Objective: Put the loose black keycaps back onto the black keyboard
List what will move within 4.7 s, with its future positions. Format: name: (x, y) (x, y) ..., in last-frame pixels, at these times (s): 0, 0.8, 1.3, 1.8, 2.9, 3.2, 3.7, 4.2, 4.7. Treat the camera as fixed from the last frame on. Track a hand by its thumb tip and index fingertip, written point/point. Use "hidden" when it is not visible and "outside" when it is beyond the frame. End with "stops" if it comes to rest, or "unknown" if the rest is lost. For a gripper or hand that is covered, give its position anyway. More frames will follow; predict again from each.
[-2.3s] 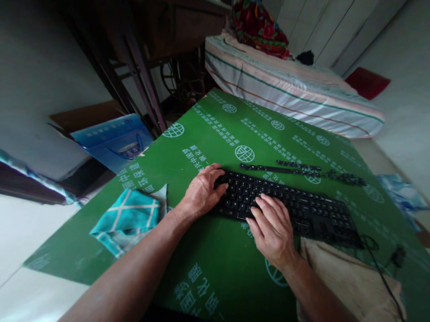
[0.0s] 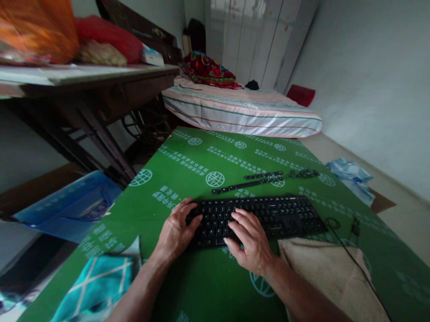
black keycap: (246, 177) (246, 177) (246, 177) (246, 177) (246, 176) (246, 176) (244, 175) (240, 221) (235, 231)
left hand: (201, 215)/(199, 207) (202, 213)/(199, 207) (201, 214)/(197, 207) (202, 217)/(196, 207) (213, 234)/(209, 211) (213, 234)/(209, 211) (213, 233)/(209, 211) (218, 233)/(213, 211) (219, 234)/(214, 211)
right hand: (229, 239)/(227, 226) (228, 235)/(228, 221) (229, 233)/(229, 220) (230, 234)/(230, 220) (247, 178)/(245, 177) (246, 180)/(244, 179) (244, 178)/(244, 179) (243, 223)/(240, 223) (238, 233)/(234, 232)

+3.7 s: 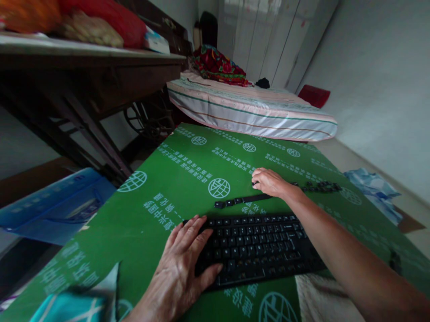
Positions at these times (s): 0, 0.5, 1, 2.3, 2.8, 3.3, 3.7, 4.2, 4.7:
black keycap: (254, 184) (251, 251) (243, 265) (242, 272) (244, 273) hidden hidden hidden hidden
left hand: (215, 262)/(211, 230) (221, 263)/(216, 231) stops
right hand: (254, 187)/(253, 189) (254, 252)/(249, 252) (247, 267)/(242, 263) (243, 286)/(240, 264) (241, 289)/(239, 262) (246, 288)/(244, 271) (249, 286)/(245, 272) (248, 286)/(245, 270) (252, 281)/(250, 262)

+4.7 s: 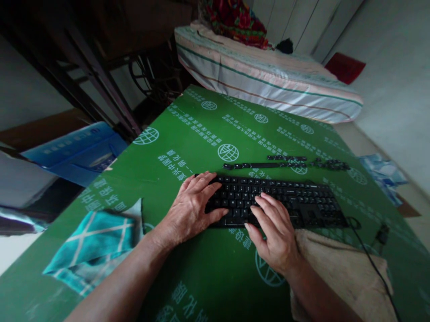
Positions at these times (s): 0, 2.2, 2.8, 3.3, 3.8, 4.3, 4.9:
black keycap: (269, 157) (269, 157) (269, 155) (267, 156) (267, 152) (258, 207) (253, 215)
left hand: (226, 211)/(221, 186) (243, 214)/(243, 189) (243, 214)/(242, 189) (243, 216)/(242, 190) (243, 215)/(242, 189) (241, 216)/(242, 193) (236, 216)/(235, 194)

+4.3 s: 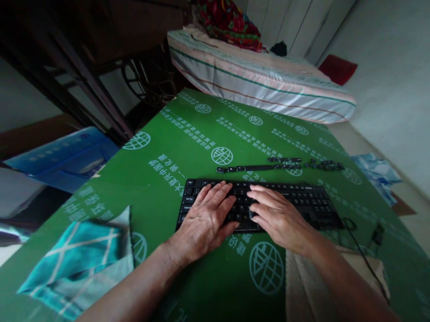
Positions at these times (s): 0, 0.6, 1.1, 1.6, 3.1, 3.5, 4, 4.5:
black keycap: (251, 213) (245, 222) (243, 222) (244, 223) hidden hidden hidden hidden
left hand: (234, 222)/(236, 198) (229, 223)/(229, 199) (230, 223)/(228, 200) (230, 222)/(228, 200) (229, 220)/(227, 199) (228, 219)/(226, 197) (226, 218)/(225, 197) (224, 218)/(223, 195)
right hand: (254, 216)/(250, 216) (250, 222)/(246, 218) (253, 223)/(245, 218) (245, 234)/(243, 218) (248, 234)/(247, 223) (260, 225)/(257, 211) (269, 218)/(263, 207) (267, 216)/(260, 207)

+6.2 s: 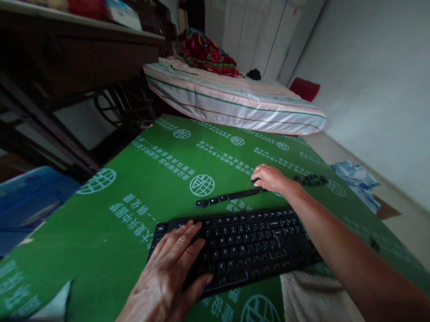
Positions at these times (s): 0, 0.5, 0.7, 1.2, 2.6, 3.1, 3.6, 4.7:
black keycap: (254, 182) (252, 202) (248, 241) (244, 265) (245, 268) hidden hidden hidden
left hand: (204, 272)/(204, 241) (207, 272)/(207, 242) (209, 274)/(208, 243) (212, 275)/(209, 242) (214, 276)/(209, 242) (213, 275)/(209, 240) stops
right hand: (255, 185)/(253, 184) (251, 206)/(248, 208) (251, 243)/(246, 243) (247, 266)/(242, 265) (239, 293)/(239, 263) (242, 291)/(244, 269) (243, 291)/(243, 272) (282, 248)/(275, 238)

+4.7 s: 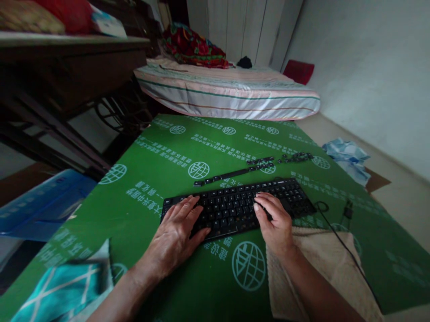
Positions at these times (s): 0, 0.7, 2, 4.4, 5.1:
black keycap: (249, 163) (249, 163) (249, 163) (243, 164) (239, 221)
left hand: (207, 229)/(204, 208) (233, 256)/(229, 222) (221, 263)/(220, 238) (229, 258)/(237, 251) (234, 264)/(240, 254)
right hand: (258, 207)/(253, 200) (265, 204)/(260, 199) (274, 197)/(269, 194) (243, 168)/(240, 169) (242, 222)/(237, 221)

